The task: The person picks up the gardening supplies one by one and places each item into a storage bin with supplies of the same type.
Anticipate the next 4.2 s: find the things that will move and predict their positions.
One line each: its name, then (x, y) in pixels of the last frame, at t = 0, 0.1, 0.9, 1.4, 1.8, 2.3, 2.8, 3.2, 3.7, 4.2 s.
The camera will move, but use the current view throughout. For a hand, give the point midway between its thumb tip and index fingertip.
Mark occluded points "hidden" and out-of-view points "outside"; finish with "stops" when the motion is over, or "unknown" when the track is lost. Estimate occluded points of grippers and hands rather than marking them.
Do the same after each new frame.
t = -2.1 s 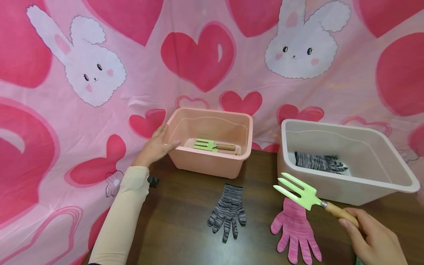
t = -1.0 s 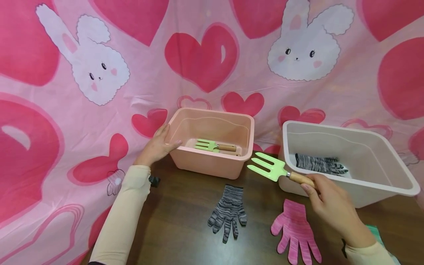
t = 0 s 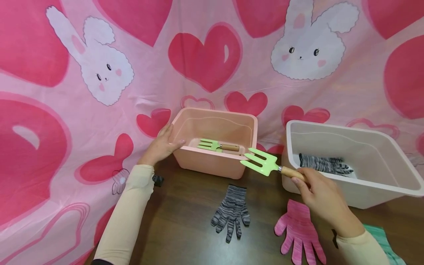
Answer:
green hand fork with wooden handle: (276, 167) (275, 166) (250, 149) (237, 138) (229, 131) (221, 124) (222, 125) (220, 143) stops
right hand: (296, 178) (294, 177) (265, 163) (254, 145) (246, 134) (236, 125) (236, 124) (235, 124) (240, 121) (243, 135)

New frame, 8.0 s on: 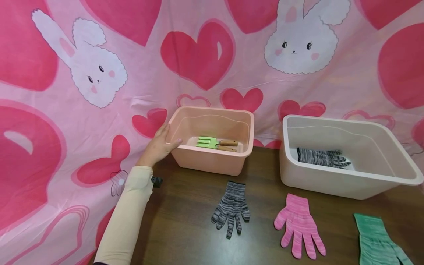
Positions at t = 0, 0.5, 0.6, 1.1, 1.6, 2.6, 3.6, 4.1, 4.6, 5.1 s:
gray and black knit glove: (233, 205) (233, 205) (233, 205) (233, 205) (233, 205) (235, 206) (245, 199) (260, 186) (290, 164) (298, 145)
left hand: (173, 130) (173, 131) (173, 131) (171, 130) (173, 156) (231, 197) (242, 190) (259, 176) (287, 153) (297, 134)

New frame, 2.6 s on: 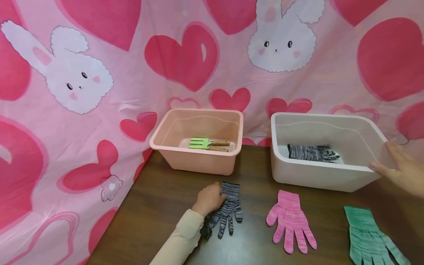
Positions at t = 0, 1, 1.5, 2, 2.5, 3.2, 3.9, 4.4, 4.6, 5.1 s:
gray and black knit glove: (227, 205) (236, 198) (250, 184) (277, 161) (285, 142) (292, 131) (285, 143) (294, 150) stops
left hand: (223, 196) (233, 188) (248, 175) (273, 150) (283, 131) (289, 117) (287, 120) (286, 125) (284, 133) (282, 169)

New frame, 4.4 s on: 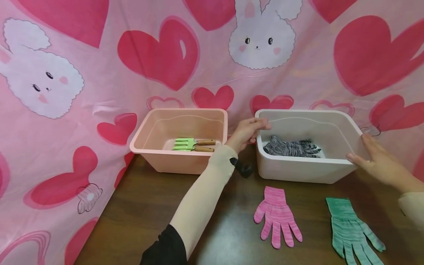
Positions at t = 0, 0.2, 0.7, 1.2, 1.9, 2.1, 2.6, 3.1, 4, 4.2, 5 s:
pink knit glove: (278, 211) (278, 211) (278, 211) (278, 211) (275, 213) (273, 211) (277, 203) (284, 185) (277, 150) (279, 142) (280, 130)
left hand: (270, 122) (268, 130) (267, 167) (269, 196) (268, 202) (268, 200) (274, 191) (279, 175) (269, 140) (270, 132) (270, 120)

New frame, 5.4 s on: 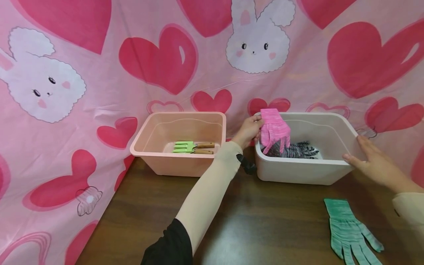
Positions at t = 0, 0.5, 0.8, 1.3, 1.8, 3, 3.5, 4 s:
pink knit glove: (275, 129) (270, 149) stops
green knit glove: (346, 228) (346, 228) (346, 228) (346, 228) (346, 228) (347, 228) (333, 217) (327, 218)
left hand: (266, 119) (260, 121) (266, 131) (291, 166) (328, 222) (334, 229) (326, 209) (328, 209)

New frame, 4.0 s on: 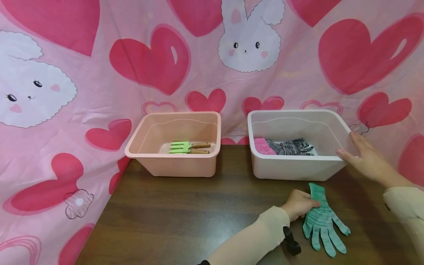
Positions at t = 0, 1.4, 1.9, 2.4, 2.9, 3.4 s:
green knit glove: (321, 215) (299, 176) (279, 154) (276, 147) (270, 136) hidden
left hand: (323, 206) (295, 170) (274, 143) (272, 136) (264, 123) unknown

